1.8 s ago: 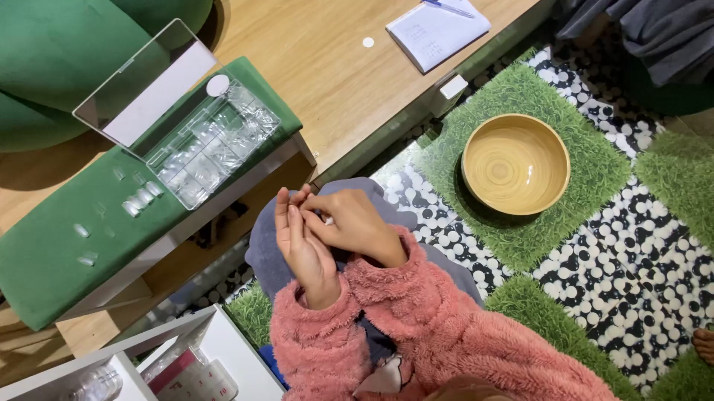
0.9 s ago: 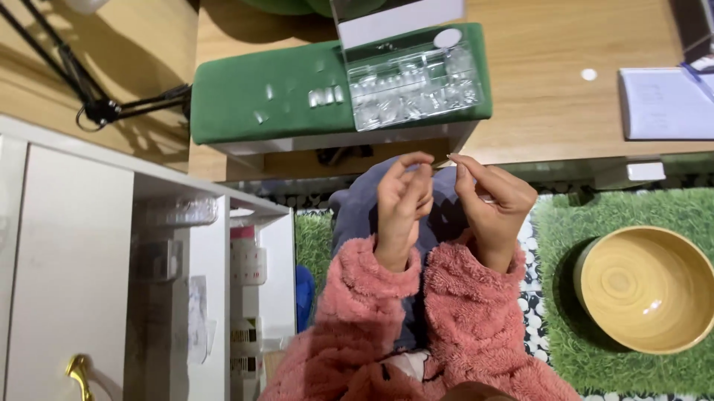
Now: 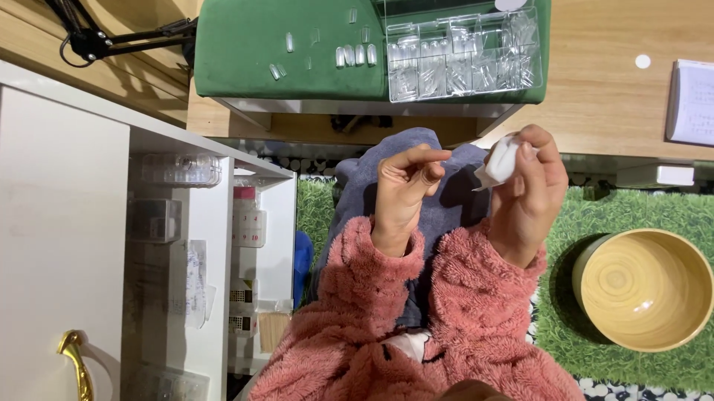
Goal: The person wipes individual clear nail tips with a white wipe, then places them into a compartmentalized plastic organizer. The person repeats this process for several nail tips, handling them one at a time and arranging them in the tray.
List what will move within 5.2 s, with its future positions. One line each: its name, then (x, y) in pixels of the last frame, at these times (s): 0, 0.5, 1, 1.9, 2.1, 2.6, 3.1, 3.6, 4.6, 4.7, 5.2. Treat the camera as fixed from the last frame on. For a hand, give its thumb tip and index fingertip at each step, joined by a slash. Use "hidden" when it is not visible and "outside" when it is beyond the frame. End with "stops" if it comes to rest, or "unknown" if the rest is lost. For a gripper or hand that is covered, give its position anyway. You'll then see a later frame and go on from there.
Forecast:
white wipe: (499, 163) (456, 158) (449, 166) hidden hidden (454, 162) (410, 140) (425, 92) (449, 15) (448, 16) hidden
clear nail tip: hidden hidden hidden (432, 161) (435, 162) (412, 152) (378, 138) (373, 128) (374, 115) stops
left hand: (444, 168)/(447, 154) (441, 160)/(442, 147) (449, 162)/(445, 151) (431, 157)/(429, 147) (435, 157)/(433, 145) (414, 137)/(414, 142) (378, 135)/(385, 141) (372, 130)/(378, 135) (370, 117)/(374, 122) stops
right hand: (525, 149)/(521, 142) (475, 137)/(464, 133) (458, 148)/(461, 126) (458, 161)/(445, 161) (454, 158)/(444, 159) (411, 152)/(418, 145) (374, 152)/(367, 125) (371, 144)/(364, 113) (388, 43)/(406, 55) (384, 44)/(403, 56) (381, 62)/(398, 68)

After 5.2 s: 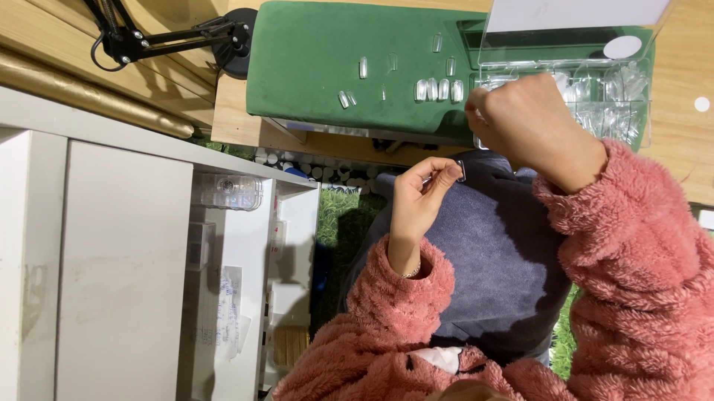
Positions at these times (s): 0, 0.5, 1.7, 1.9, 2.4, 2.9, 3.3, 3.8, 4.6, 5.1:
clear nail tip: (462, 170) (453, 162) (482, 177) (482, 188) (465, 186) (463, 181) (475, 77) (432, 45) stops
left hand: (457, 169)/(460, 172) (450, 164)/(453, 167) (482, 181)/(483, 186) (477, 187)/(478, 194) (463, 183)/(462, 192) (458, 180)/(457, 185) (447, 167)/(458, 168) stops
right hand: (470, 107)/(485, 112) (525, 144)/(525, 144) (589, 273)/(583, 267) (619, 218)/(614, 209) (484, 208)/(487, 180) (469, 194)/(466, 172) (478, 90)/(483, 57) (437, 49)/(444, 36) (445, 50)/(466, 49) (439, 57)/(460, 46)

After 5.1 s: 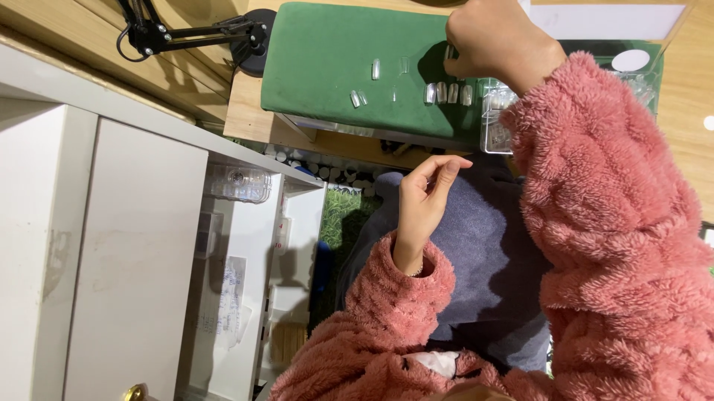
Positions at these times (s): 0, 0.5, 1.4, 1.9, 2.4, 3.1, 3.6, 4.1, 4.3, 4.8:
white wipe: hidden hidden (633, 260) (634, 271) (642, 249) (604, 247) (597, 262) (576, 261) hidden hidden
clear nail tip: hidden hidden hidden (571, 234) (556, 237) (566, 233) (566, 241) (540, 223) (525, 220) (480, 191)
left hand: (456, 162)/(468, 166) (422, 151)/(457, 129) (551, 212)/(564, 171) (559, 222)/(572, 222) (552, 222)/(564, 222) (566, 228)/(568, 215) (569, 236)/(556, 234) (540, 221)/(519, 227) (526, 223)/(511, 224) (481, 193)/(476, 196)
right hand: (454, 58)/(476, 48) (514, 63)/(514, 69) (571, 229)/(600, 214) (570, 248)/(594, 229) (682, 251)/(651, 213) (578, 231)/(599, 224) (579, 233)/(581, 223) (535, 237)/(550, 215) (524, 234)/(535, 211) (482, 213)/(485, 185)

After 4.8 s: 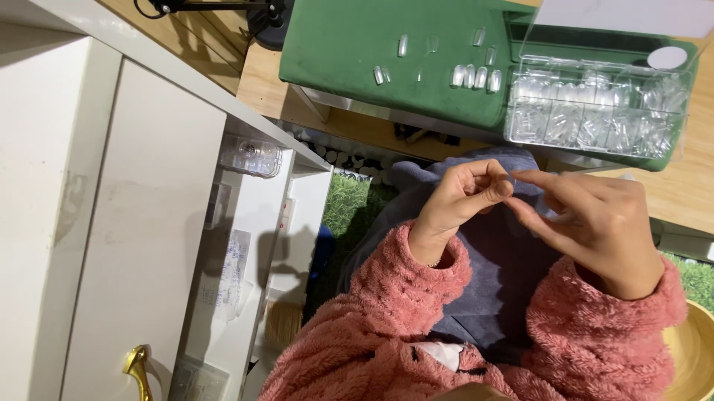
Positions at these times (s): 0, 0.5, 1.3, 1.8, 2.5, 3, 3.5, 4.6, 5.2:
white wipe: hidden hidden hidden hidden hidden (611, 253) (593, 247) (618, 232) (590, 224)
clear nail tip: (510, 186) (564, 99) (432, 38) (433, 40) (436, 48) stops
clear nail tip: hidden hidden hidden hidden hidden (518, 209) (536, 207) (578, 218) (574, 216)
left hand: (511, 188)/(504, 191) (499, 164)/(517, 170) (502, 160)/(520, 167) (499, 159)/(515, 165) (484, 144)/(520, 129) (487, 157)/(540, 122) (493, 162)/(556, 131) (576, 211)/(569, 217) (563, 205)/(558, 211)
right hand: (511, 208)/(518, 180) (566, 129)/(569, 79) (436, 48)/(438, 24) (432, 53)/(440, 28) (566, 104)/(560, 102) (565, 216)/(569, 206) (544, 213)/(553, 208) (632, 230)/(647, 231) (610, 208)/(612, 202)

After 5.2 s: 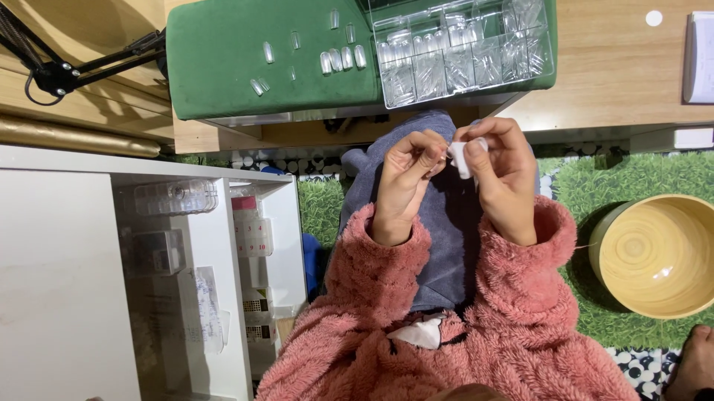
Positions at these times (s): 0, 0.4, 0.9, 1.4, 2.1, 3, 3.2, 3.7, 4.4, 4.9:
white wipe: (462, 158) (476, 173) hidden hidden hidden hidden hidden (543, 187) (501, 188) (470, 189)
clear nail tip: (448, 155) (443, 151) (419, 155) (343, 83) (298, 28) (284, 37) stops
left hand: (439, 148)/(437, 155) (432, 147)/(435, 153) (409, 150)/(406, 169) (314, 122)/(357, 127) (303, 123)/(328, 126) (380, 134)/(407, 96) (447, 144)/(472, 109) (492, 159)/(511, 124) (487, 172)/(489, 123) (459, 188)/(459, 163)
right hand: (471, 137)/(474, 130) (482, 140)/(481, 135) (421, 180)/(416, 141) (336, 93)/(332, 72) (295, 40)/(293, 17) (441, 126)/(415, 102) (494, 165)/(484, 141) (531, 187)/(533, 177) (516, 189)/(514, 170) (467, 177)/(481, 152)

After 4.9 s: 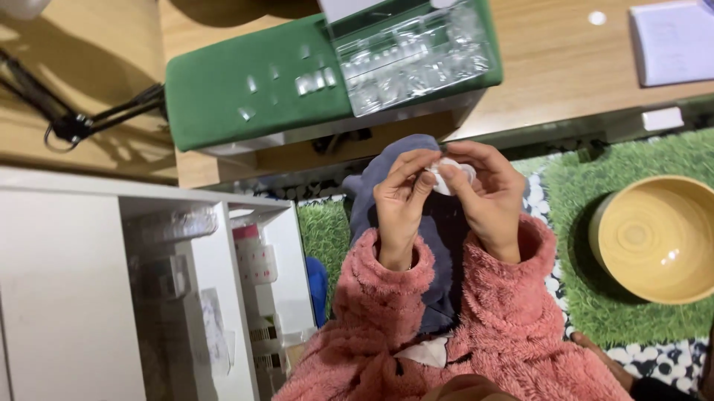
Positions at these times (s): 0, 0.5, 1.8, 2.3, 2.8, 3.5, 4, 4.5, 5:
white wipe: (448, 176) (418, 178) (420, 184) (438, 194) (430, 161) (425, 168) (445, 180) (435, 181) (434, 178)
clear nail tip: (435, 167) (403, 165) (395, 154) (407, 159) (402, 166) (403, 160) (394, 164) stops
left hand: (437, 174)/(435, 153) (400, 163)/(398, 148) (390, 155)/(391, 147) (396, 160)/(400, 155) (391, 160)/(398, 163) (398, 157)/(404, 158) (386, 158)/(392, 159) (386, 155)/(394, 156) (381, 156)/(388, 158)
right hand: (444, 165)/(454, 142) (408, 162)/(415, 143) (398, 152)/(401, 154) (413, 156)/(417, 165) (446, 125)/(424, 135) (403, 158)/(405, 165) (439, 138)/(439, 160) (402, 160)/(401, 158) (405, 160)/(403, 155)

